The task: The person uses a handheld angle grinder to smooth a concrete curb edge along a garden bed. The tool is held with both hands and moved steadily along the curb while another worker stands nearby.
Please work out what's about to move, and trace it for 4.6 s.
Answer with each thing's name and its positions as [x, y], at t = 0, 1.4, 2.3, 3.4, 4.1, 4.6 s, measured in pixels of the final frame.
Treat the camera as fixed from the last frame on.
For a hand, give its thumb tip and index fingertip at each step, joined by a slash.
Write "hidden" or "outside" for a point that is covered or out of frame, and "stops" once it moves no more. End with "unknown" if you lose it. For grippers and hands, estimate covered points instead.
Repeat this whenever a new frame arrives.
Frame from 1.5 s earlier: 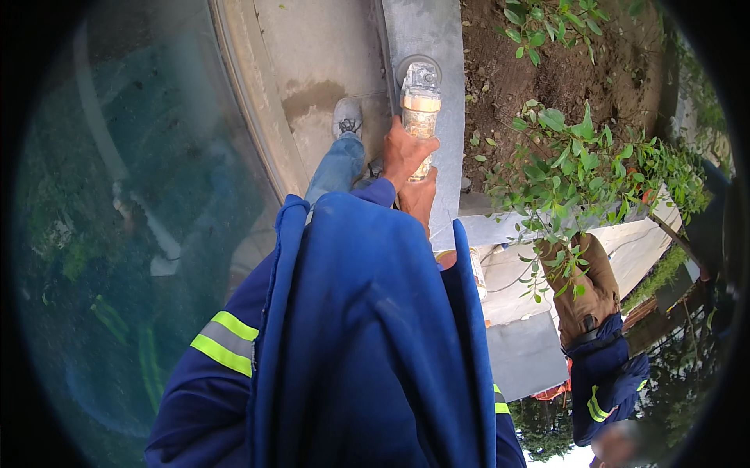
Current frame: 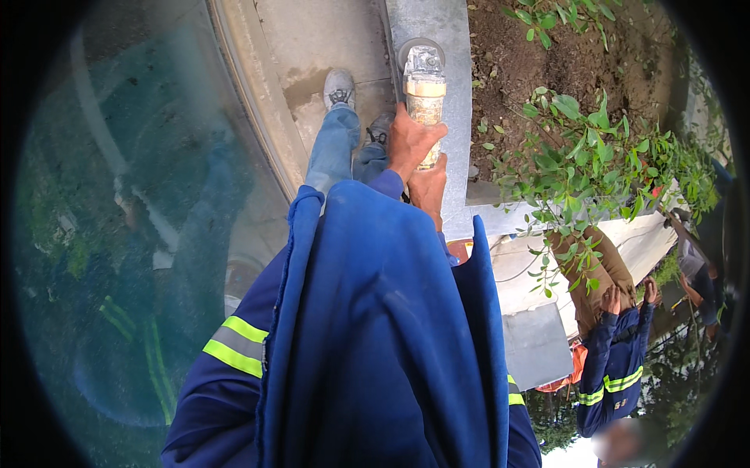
dusty angle grinder: [424, 96] [425, 97] [421, 100] [416, 88] [422, 77] [422, 72]
left hand: [441, 126]/[416, 108] [440, 126]/[415, 108] [440, 130]/[416, 112] [437, 118]/[413, 100] [439, 106]/[412, 88] [439, 103]/[415, 87]
right hand: [403, 156]/[428, 153] [405, 157]/[427, 155] [403, 160]/[426, 157] [401, 150]/[426, 147] [400, 138]/[426, 137] [402, 136]/[428, 134]

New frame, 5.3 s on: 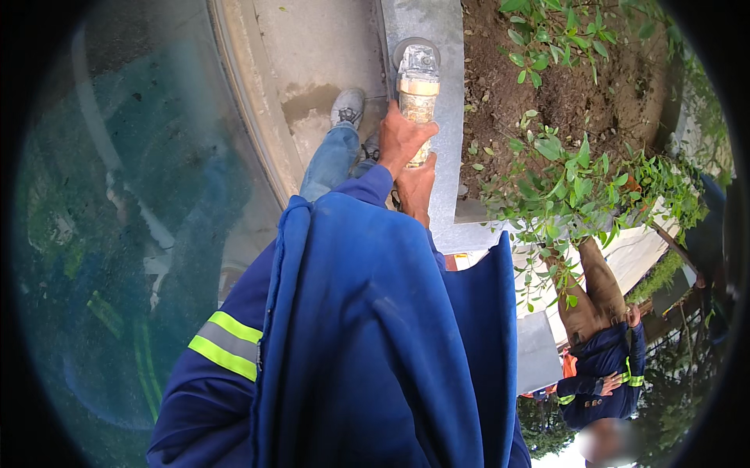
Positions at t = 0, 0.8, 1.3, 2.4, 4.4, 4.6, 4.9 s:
right hand: [392, 150]/[417, 149] [395, 151]/[419, 149] [391, 146]/[417, 144] [396, 150]/[420, 149] [403, 159]/[426, 160] stops

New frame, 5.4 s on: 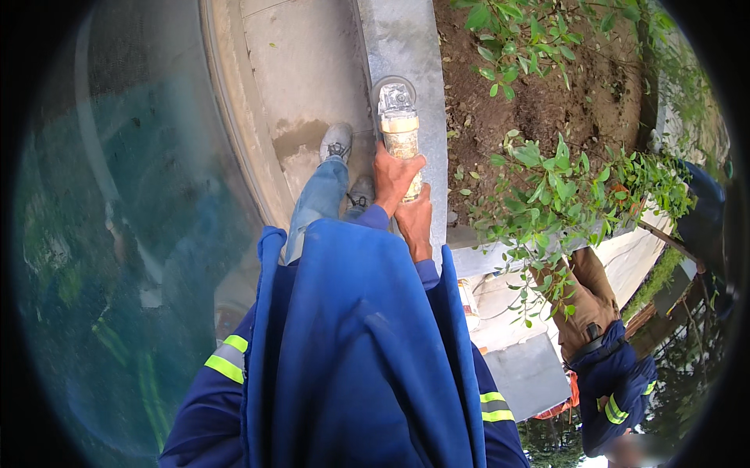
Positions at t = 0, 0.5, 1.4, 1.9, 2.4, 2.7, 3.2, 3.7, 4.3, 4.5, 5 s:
dusty angle grinder: [401, 132] [399, 123] [396, 126] [400, 123] [410, 122] [406, 112] [406, 113] [390, 99] [384, 106] [413, 113] [399, 118]
left hand: [421, 156]/[399, 142] [419, 151]/[397, 135] [419, 152]/[402, 138] [420, 153]/[399, 138] [425, 146]/[402, 133] [425, 140]/[400, 127] [423, 141]/[401, 126] [420, 127]/[399, 113] [408, 131]/[387, 118] [428, 141]/[404, 125] [422, 144]/[399, 129]
right hand: [390, 192]/[414, 187] [389, 186]/[412, 181] [387, 188]/[413, 185] [390, 189]/[414, 183] [396, 182]/[420, 177] [393, 176]/[417, 171] [388, 178]/[413, 174] [386, 164]/[411, 164] [376, 169]/[402, 167] [389, 173]/[415, 173] [387, 178]/[412, 176]

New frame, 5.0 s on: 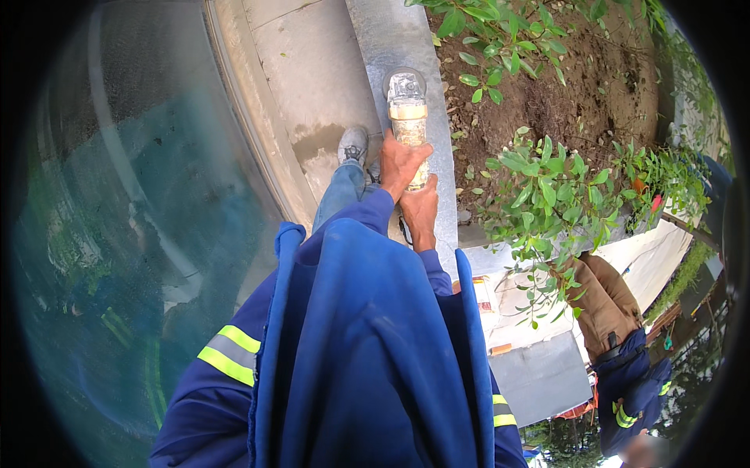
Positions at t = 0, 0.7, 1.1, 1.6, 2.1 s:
dusty angle grinder: [408, 121] [417, 112] [414, 118] [412, 118] [423, 119]

